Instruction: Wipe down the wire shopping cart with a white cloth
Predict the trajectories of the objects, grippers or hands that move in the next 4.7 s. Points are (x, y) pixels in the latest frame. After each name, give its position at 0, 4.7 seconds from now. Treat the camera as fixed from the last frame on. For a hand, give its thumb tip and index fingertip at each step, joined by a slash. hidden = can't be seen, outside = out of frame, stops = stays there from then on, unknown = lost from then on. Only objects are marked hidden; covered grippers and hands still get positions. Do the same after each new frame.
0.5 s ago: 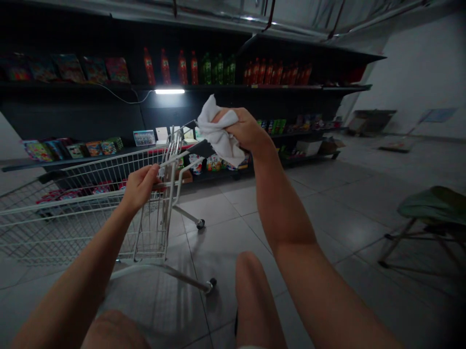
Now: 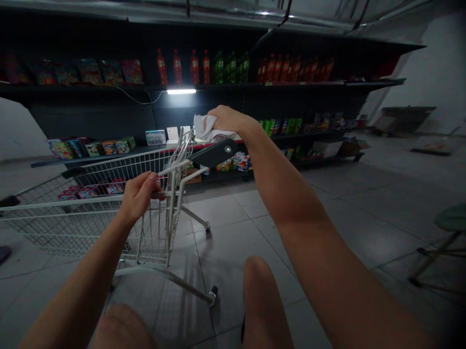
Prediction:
white cloth: (207, 127) (167, 176)
wire shopping cart: (116, 204) (164, 195)
left hand: (156, 175)/(154, 193) (161, 162)/(152, 156)
right hand: (210, 126)/(207, 130) (165, 192)/(163, 180)

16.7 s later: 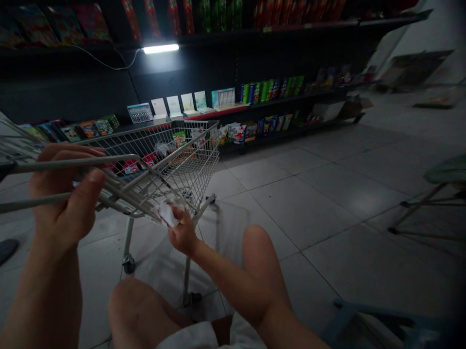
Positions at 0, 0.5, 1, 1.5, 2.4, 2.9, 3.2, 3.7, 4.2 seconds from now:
white cloth: (170, 212) (150, 211) outside (139, 155) (163, 208) (169, 230) (149, 208) (173, 214) (164, 215)
wire shopping cart: (151, 174) (151, 176) (151, 177) (152, 178) (145, 181) (145, 188) (142, 192) (136, 194) (135, 193)
left hand: (103, 176)/(106, 165) (62, 186)/(56, 169) unknown
right hand: (166, 225)/(158, 217) (149, 223)/(140, 219) (29, 171)/outside (137, 179)/(126, 176) (166, 220)/(157, 216) (169, 208)/(166, 214) (149, 201)/(149, 195) (172, 226)/(170, 207) (167, 219)/(156, 211)

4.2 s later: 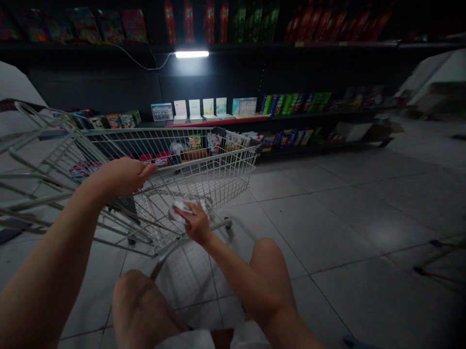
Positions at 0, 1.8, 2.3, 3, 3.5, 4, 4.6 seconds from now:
white cloth: (181, 210) (203, 220) (184, 227) (140, 206) (190, 190) (204, 179) (233, 158)
wire shopping cart: (160, 184) (154, 188) (153, 189) (150, 187) (147, 189) (142, 188) (142, 190)
left hand: (158, 168)/(140, 184) (173, 173)/(161, 177) (173, 173)/(162, 178) (173, 165)/(162, 179) (173, 167)/(166, 176) (183, 164)/(172, 168) (182, 170)/(167, 173)
right hand: (184, 215)/(175, 205) (203, 219)/(206, 208) (183, 235)/(179, 228) (144, 206)/(145, 195) (193, 199)/(187, 188) (206, 188)/(198, 178) (242, 162)/(233, 153)

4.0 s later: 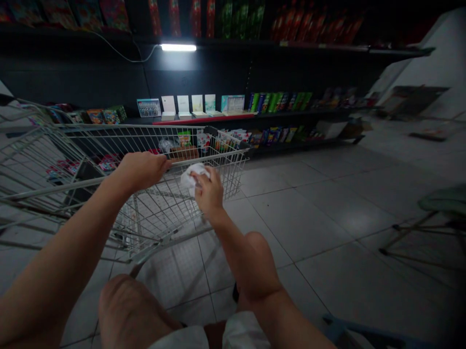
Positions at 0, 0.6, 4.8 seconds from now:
white cloth: (193, 178) (222, 157) (191, 165)
wire shopping cart: (127, 189) (128, 192) (107, 194)
left hand: (171, 163)/(160, 168) (170, 170)/(155, 173) (202, 214)/(178, 213)
right hand: (196, 187)/(187, 178) (231, 160)/(222, 151) (190, 158)/(185, 155)

